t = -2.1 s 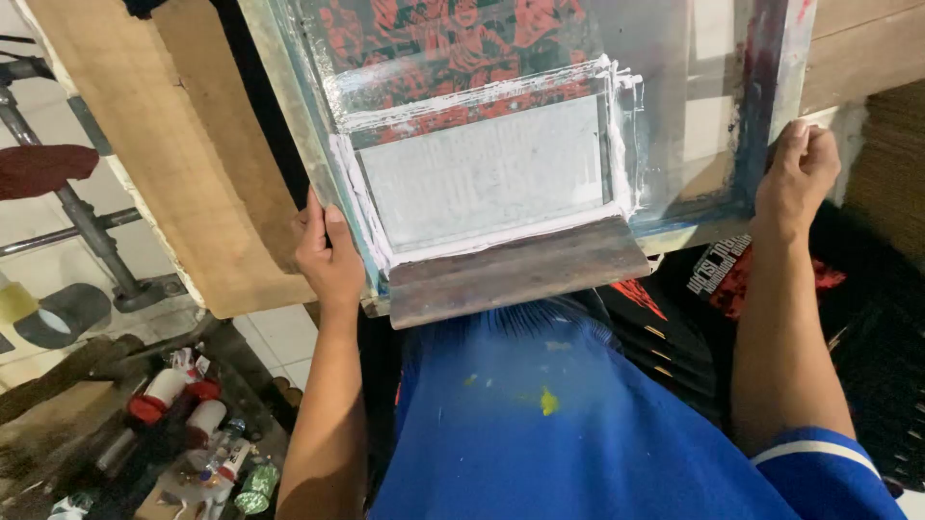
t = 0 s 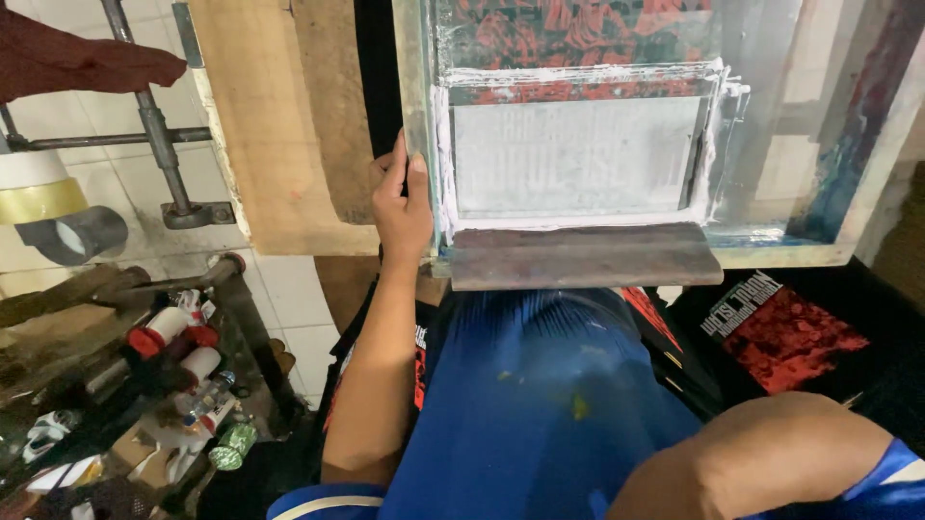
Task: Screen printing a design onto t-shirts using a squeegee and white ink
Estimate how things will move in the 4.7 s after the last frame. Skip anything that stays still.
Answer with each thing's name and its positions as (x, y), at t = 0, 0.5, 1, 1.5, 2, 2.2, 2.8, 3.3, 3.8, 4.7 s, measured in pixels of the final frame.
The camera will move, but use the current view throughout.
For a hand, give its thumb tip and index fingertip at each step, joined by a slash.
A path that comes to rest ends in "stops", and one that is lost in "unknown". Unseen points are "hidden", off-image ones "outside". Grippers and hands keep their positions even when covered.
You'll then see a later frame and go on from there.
wooden screen printing frame: (650, 94) (649, 94) (649, 87) (644, 96) (637, 102) (634, 97) (633, 79) (625, 89) (630, 90) (645, 96)
wooden squeegee: (582, 257) (582, 257) (582, 257) (580, 260) (588, 206) (585, 236) (592, 80) (577, 117) (568, 193) (569, 260)

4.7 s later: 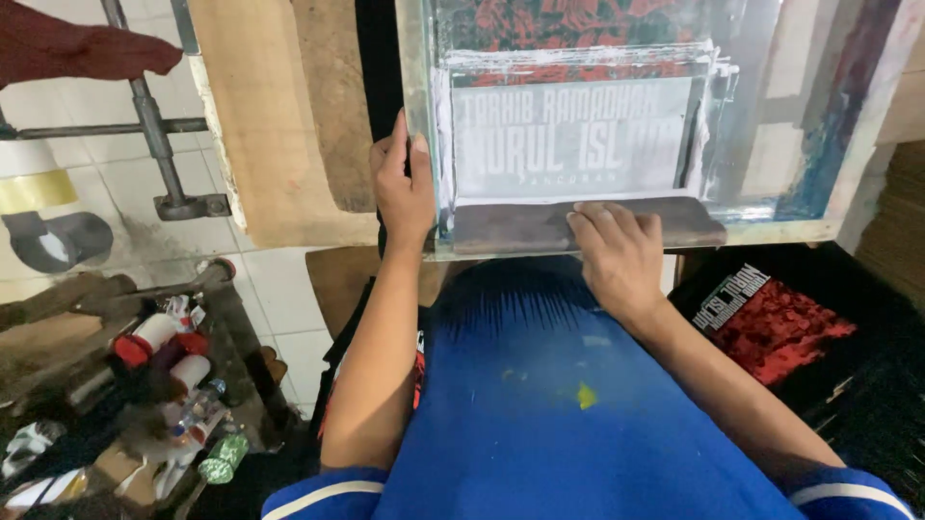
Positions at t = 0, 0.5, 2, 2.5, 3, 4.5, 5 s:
wooden screen printing frame: (647, 79) (642, 72) (753, 383) (798, 363) (732, 131) (660, 96) (665, 95)
left hand: (417, 148)/(398, 117) (416, 147)/(400, 118) (676, 311)/(705, 270) (688, 295)/(718, 246) (482, 160)/(474, 123) (443, 161)/(423, 133) (443, 157)/(424, 129)
right hand: (584, 230)/(570, 221) (854, 130)/(858, 185) unknown

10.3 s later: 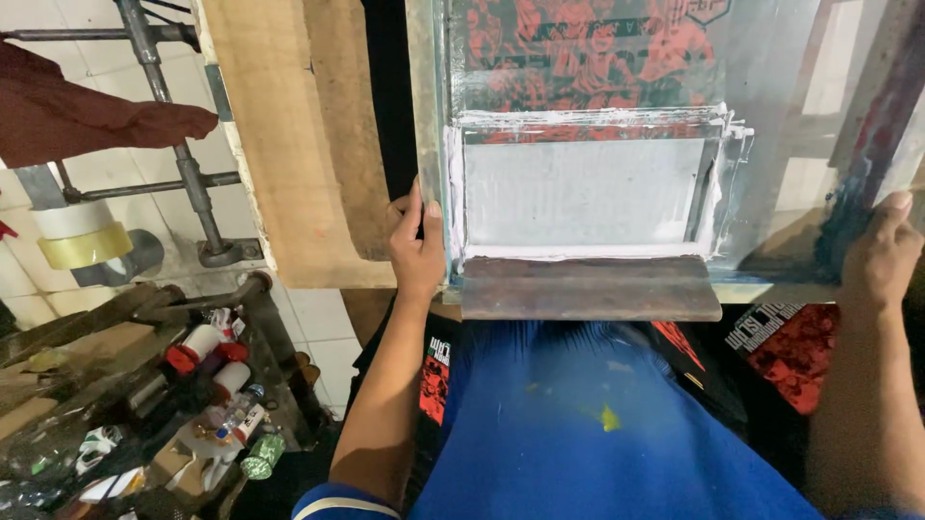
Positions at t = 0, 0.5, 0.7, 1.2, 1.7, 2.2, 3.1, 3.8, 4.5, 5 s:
wooden screen printing frame: (662, 130) (662, 134) (662, 134) (656, 133) (654, 131) (652, 139) (642, 121) (635, 134) (634, 135) (642, 127)
wooden squeegee: (588, 289) (588, 289) (588, 289) (588, 289) (588, 289) (584, 288) (610, 117) (600, 180) (597, 220) (611, 145)
right hand: (903, 194)/(853, 225) (898, 205)/(891, 230) (909, 195)/(857, 208) (902, 194)/(871, 234) (903, 189)/(868, 236) (564, 328)/(564, 291) (598, 126)/(586, 117) (587, 187)/(579, 181) (583, 218)/(578, 219) (622, 131)/(602, 153)

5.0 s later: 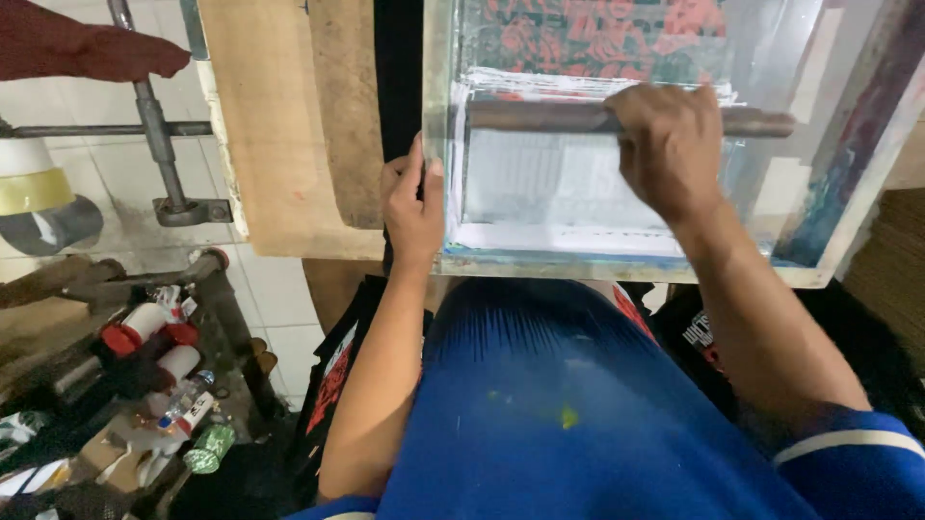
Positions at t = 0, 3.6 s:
wooden screen printing frame: (665, 101) (836, 214)
wooden squeegee: (630, 120) (721, 367)
left hand: (434, 170)/(416, 138) (587, 200)/(581, 150)
right hand: (646, 104)/(623, 126) outside

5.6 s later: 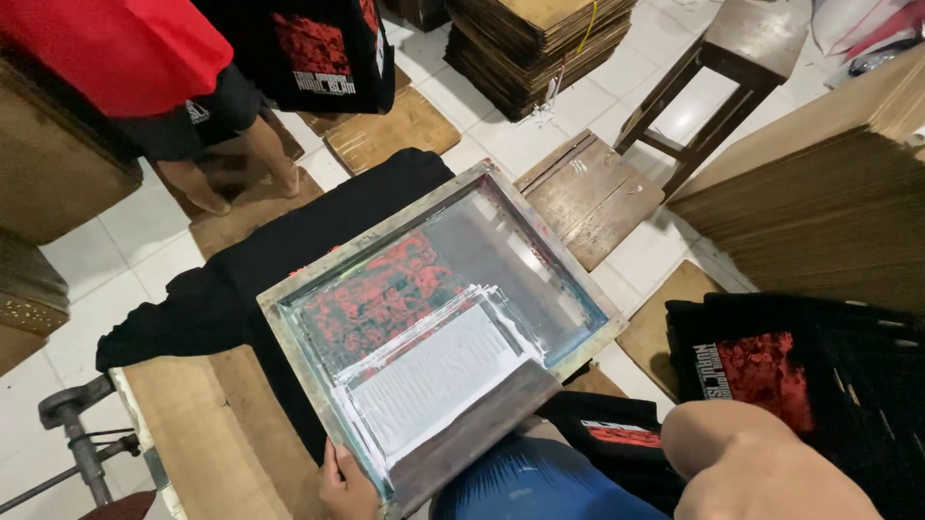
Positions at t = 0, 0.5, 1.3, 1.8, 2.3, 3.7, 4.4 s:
wooden screen printing frame: (441, 325) (441, 322) (451, 313) (451, 311) (453, 314) (458, 312) (460, 312)
left hand: (340, 449)/(329, 442) (337, 446)/(327, 443) (349, 450)/(337, 440) (338, 437)/(320, 424) stops

